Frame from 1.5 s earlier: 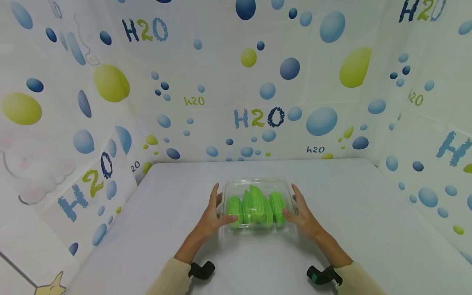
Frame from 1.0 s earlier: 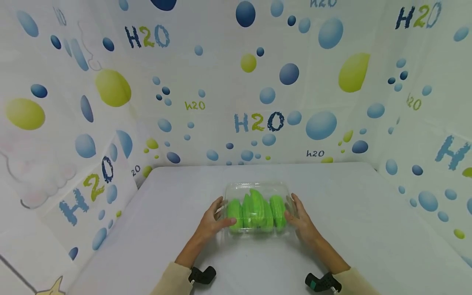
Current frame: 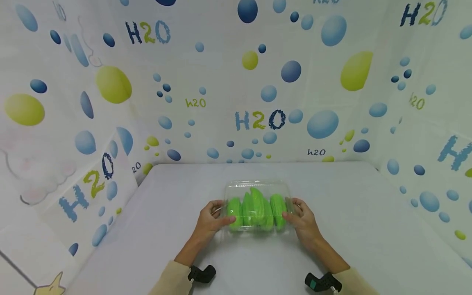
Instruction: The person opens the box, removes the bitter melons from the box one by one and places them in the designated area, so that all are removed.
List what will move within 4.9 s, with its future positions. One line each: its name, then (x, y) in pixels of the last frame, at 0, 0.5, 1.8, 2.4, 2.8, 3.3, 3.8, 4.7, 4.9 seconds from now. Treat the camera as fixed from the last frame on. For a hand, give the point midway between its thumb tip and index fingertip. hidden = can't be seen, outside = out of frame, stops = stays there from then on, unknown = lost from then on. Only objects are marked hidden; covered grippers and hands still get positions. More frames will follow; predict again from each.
clear plastic clamshell box: (257, 209) (257, 209) (257, 208) (257, 207) (256, 206) (255, 204) (256, 201) stops
left hand: (224, 209) (223, 217) (220, 218) (212, 202) (212, 195) (218, 191) stops
right hand: (280, 207) (280, 211) (282, 217) (282, 196) (283, 185) (286, 171) (283, 160) (277, 175) (277, 177)

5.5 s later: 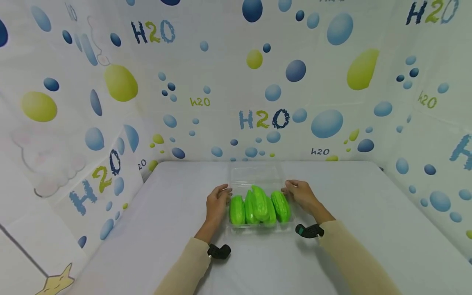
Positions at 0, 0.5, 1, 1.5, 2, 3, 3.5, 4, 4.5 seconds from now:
clear plastic clamshell box: (258, 199) (250, 200) (242, 202) stops
green bitter melon: (259, 203) (259, 203) (259, 203) (259, 203) (259, 203) (259, 203) (233, 201) (235, 201) (246, 198)
left hand: (221, 188) (215, 187) (208, 189) stops
right hand: (281, 181) (273, 184) (266, 187) (265, 186) (262, 176) (230, 193) (229, 196) (231, 195) (235, 192)

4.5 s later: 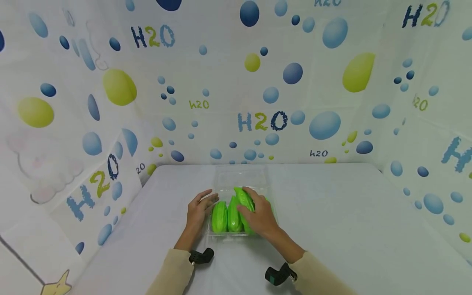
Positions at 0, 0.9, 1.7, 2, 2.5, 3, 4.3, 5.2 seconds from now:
green bitter melon: (246, 202) (277, 189) (289, 201) (289, 201) (289, 202) (288, 202) (282, 205) (278, 207)
right hand: (234, 195) (270, 182) (283, 193) (283, 193) (285, 193) (285, 194) (279, 199) (283, 193)

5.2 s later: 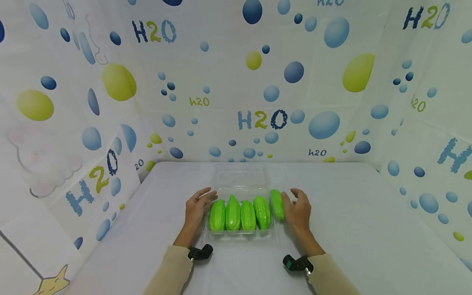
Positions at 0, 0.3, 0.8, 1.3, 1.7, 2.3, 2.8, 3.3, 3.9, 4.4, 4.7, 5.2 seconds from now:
right hand: (282, 191) (279, 190) (266, 188) (246, 199) (238, 207) (237, 214) (240, 214) (238, 212) (238, 209) (240, 204) (242, 201) (237, 207)

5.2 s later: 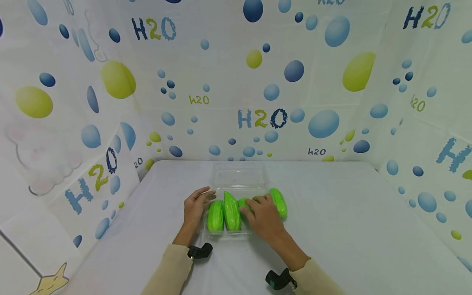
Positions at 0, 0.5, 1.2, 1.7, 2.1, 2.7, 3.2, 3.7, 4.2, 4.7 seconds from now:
green bitter melon: (246, 206) (248, 208) (247, 207) (249, 205) (251, 198) (267, 188) (272, 188) (282, 187) (289, 190) (291, 194)
right hand: (237, 205) (240, 211) (243, 205) (244, 202) (246, 194) (261, 184) (266, 184) (276, 183) (284, 185) (286, 190)

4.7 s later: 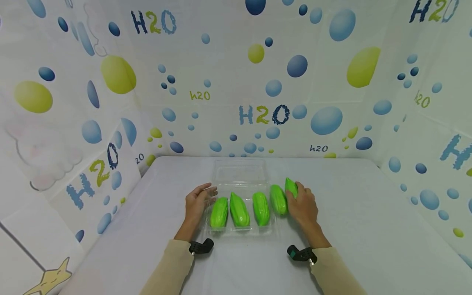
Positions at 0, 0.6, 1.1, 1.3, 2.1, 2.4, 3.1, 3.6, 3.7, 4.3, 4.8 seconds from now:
right hand: (287, 187) (289, 188) (289, 188) (290, 187) (290, 188) (291, 188) (286, 183) (268, 185) (267, 187) (257, 199) (256, 208)

